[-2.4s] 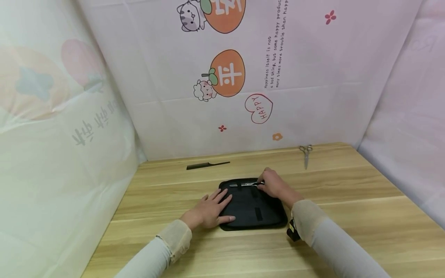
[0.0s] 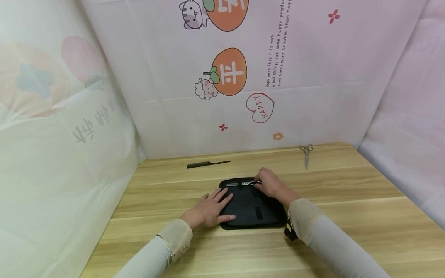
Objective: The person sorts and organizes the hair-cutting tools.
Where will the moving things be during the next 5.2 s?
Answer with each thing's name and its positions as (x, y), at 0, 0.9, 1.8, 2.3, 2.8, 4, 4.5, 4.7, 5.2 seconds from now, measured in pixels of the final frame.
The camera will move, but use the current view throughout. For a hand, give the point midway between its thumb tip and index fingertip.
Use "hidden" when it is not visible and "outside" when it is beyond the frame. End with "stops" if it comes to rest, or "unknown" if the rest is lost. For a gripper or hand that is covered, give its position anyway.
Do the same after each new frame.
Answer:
right hand: (259, 184) (257, 185) (255, 185) (256, 185) (258, 183) (273, 175) (291, 167) (299, 165) (306, 169)

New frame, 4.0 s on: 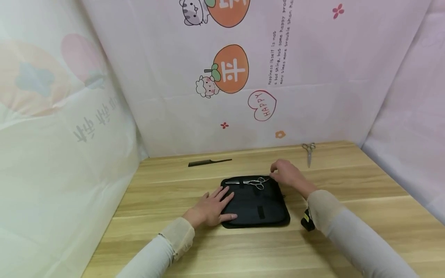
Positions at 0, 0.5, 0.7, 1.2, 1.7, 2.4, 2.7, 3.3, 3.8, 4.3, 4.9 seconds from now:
right hand: (275, 174) (293, 166) (302, 164) (308, 167) (309, 169) (316, 166) (318, 166) (319, 167) (320, 167) (323, 166) (324, 167)

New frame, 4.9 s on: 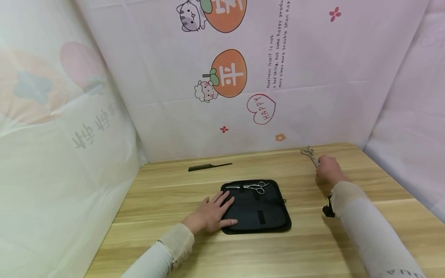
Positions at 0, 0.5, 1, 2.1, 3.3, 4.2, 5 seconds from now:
silver hair-cutting scissors: (312, 158) (311, 159) hidden (307, 162) (299, 168) (295, 173) (294, 175)

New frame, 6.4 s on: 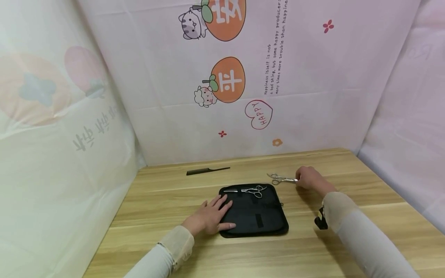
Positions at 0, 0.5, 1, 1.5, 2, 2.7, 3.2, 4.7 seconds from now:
silver hair-cutting scissors: (284, 179) (282, 179) (280, 177) (277, 176) (273, 177) (267, 178) (264, 180) (252, 190)
right hand: (302, 183) (300, 183) (300, 183) (295, 182) (290, 183) (285, 185) (283, 187) (272, 197)

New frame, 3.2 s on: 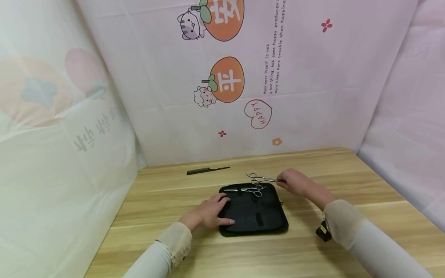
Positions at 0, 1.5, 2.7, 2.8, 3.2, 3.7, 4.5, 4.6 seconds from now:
silver hair-cutting scissors: (264, 179) (251, 190) (246, 195) (246, 195) (244, 198) stops
left hand: (236, 209) (236, 202) (242, 198) (242, 198) (243, 202) stops
right hand: (282, 186) (272, 196) (263, 200) (263, 200) (260, 203) stops

